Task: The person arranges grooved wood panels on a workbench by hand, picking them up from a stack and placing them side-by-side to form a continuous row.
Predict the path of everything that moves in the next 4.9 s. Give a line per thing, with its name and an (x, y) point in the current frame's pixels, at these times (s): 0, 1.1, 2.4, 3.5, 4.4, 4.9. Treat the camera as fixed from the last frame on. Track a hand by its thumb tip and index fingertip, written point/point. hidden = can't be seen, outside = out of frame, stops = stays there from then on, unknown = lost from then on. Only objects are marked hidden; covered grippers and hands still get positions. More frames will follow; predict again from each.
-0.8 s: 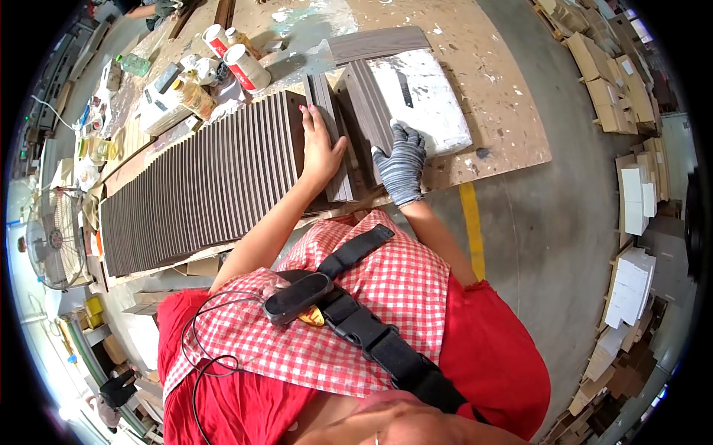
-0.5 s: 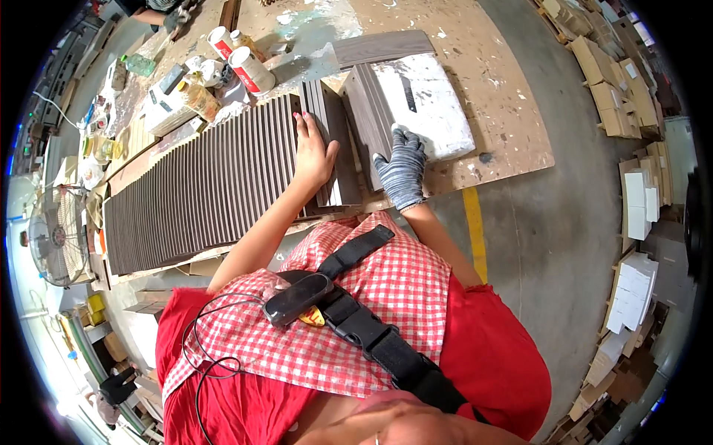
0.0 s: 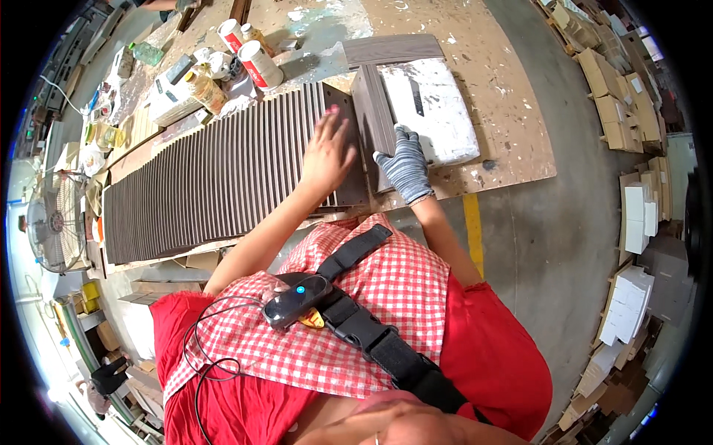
bunch of brown wood panels: (373, 123) (374, 137) (364, 141) (353, 151) (347, 147) (347, 147)
left hand: (350, 149)/(345, 119) (348, 149)/(329, 117) (358, 116)/(353, 91) (350, 78)/(333, 81) (267, 116)/(275, 105) (219, 213)/(206, 202)
right hand: (378, 155)/(402, 124) (392, 149)/(381, 141) (380, 185)/(385, 195) unknown

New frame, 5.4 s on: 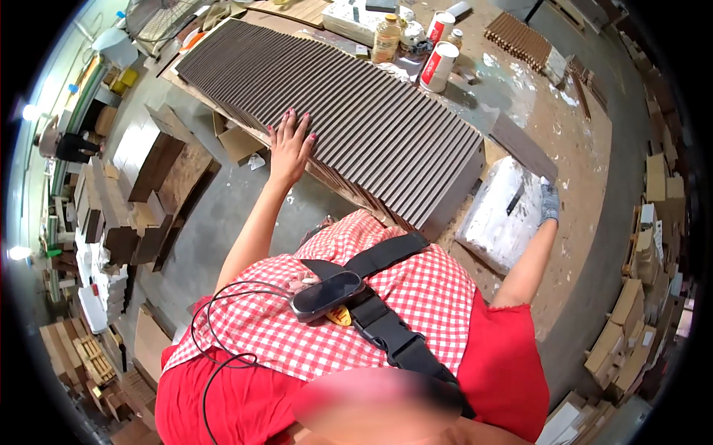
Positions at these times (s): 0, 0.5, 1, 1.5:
left hand: (312, 139)/(306, 116) (315, 139)/(307, 117) (290, 142)/(289, 120) (264, 104)/(266, 89)
right hand: (541, 180)/(541, 182) (539, 179)/(544, 188) (528, 216)/(543, 237) (534, 234)/(544, 250)

